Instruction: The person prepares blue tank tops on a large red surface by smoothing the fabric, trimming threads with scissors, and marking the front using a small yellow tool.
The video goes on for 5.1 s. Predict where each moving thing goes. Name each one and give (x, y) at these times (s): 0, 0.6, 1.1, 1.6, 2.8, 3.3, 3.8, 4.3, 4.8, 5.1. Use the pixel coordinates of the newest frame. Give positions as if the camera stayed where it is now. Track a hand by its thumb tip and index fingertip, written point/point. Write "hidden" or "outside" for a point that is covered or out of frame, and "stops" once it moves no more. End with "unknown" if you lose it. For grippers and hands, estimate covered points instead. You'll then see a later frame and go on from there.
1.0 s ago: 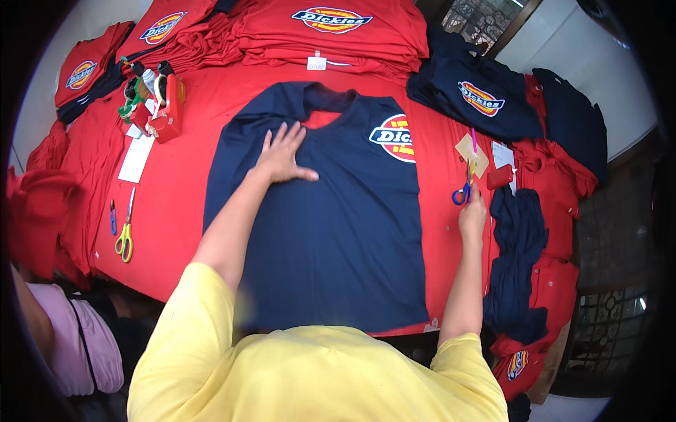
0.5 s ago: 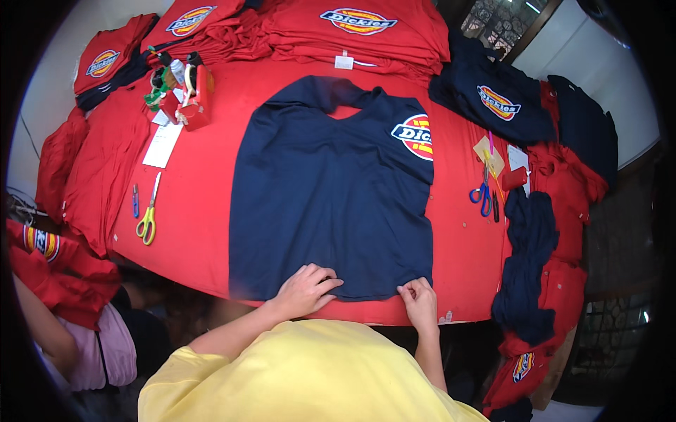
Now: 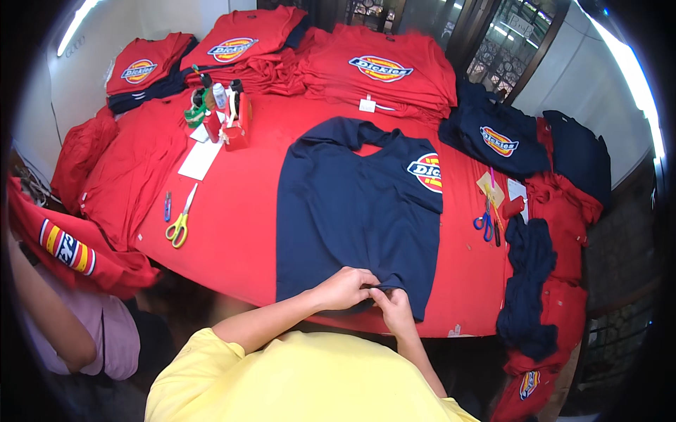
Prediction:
navy Dickies tank top: (359, 211) (375, 213) (344, 213) (353, 191) (347, 205) (337, 215) (335, 221) (326, 236) (313, 296) (343, 217)
left hand: (376, 297)/(375, 289) (241, 218)/(247, 205) (145, 171)/(154, 153) (225, 28)/(221, 15) (269, 268)/(267, 261) (276, 261)/(274, 266) (242, 309)/(260, 268) (204, 324)/(213, 303) (177, 286)/(182, 283) (259, 212)/(249, 197)
right hand: (374, 290)/(370, 292) (508, 265)/(507, 253) (585, 259)/(594, 234) (566, 175)/(564, 155) (419, 292)/(418, 287) (384, 322)/(380, 302) (398, 331)/(399, 304) (425, 357)/(428, 334) (522, 313)/(519, 309) (443, 246)/(450, 237)

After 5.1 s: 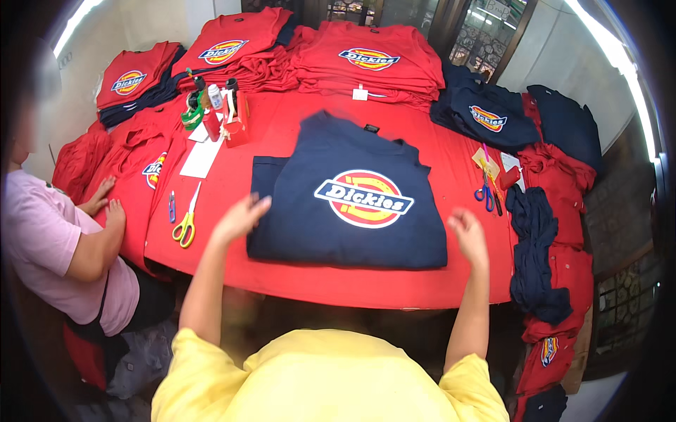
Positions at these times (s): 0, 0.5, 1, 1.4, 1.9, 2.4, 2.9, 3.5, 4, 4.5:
navy Dickies tank top: (351, 198) (353, 197) (375, 240) (382, 272) (357, 188) (396, 209) (360, 130) (356, 123) (365, 247) (370, 245)
left hand: (268, 200)/(255, 189) (270, 225)/(265, 227) (272, 270)/(280, 262) (198, 207)/(182, 201) (272, 155)/(267, 157) (225, 86)/(238, 72) (178, 63)/(192, 49) (189, 62)/(206, 52) (260, 304)/(262, 298) (326, 240)/(326, 230)
right hand: (451, 217)/(455, 208) (449, 242)/(452, 244) (522, 233)/(520, 238) (572, 228)/(575, 222) (482, 221)/(480, 220) (560, 161)/(554, 151) (564, 158)/(557, 144) (551, 140)/(544, 132) (457, 309)/(463, 303) (436, 229)/(432, 220)

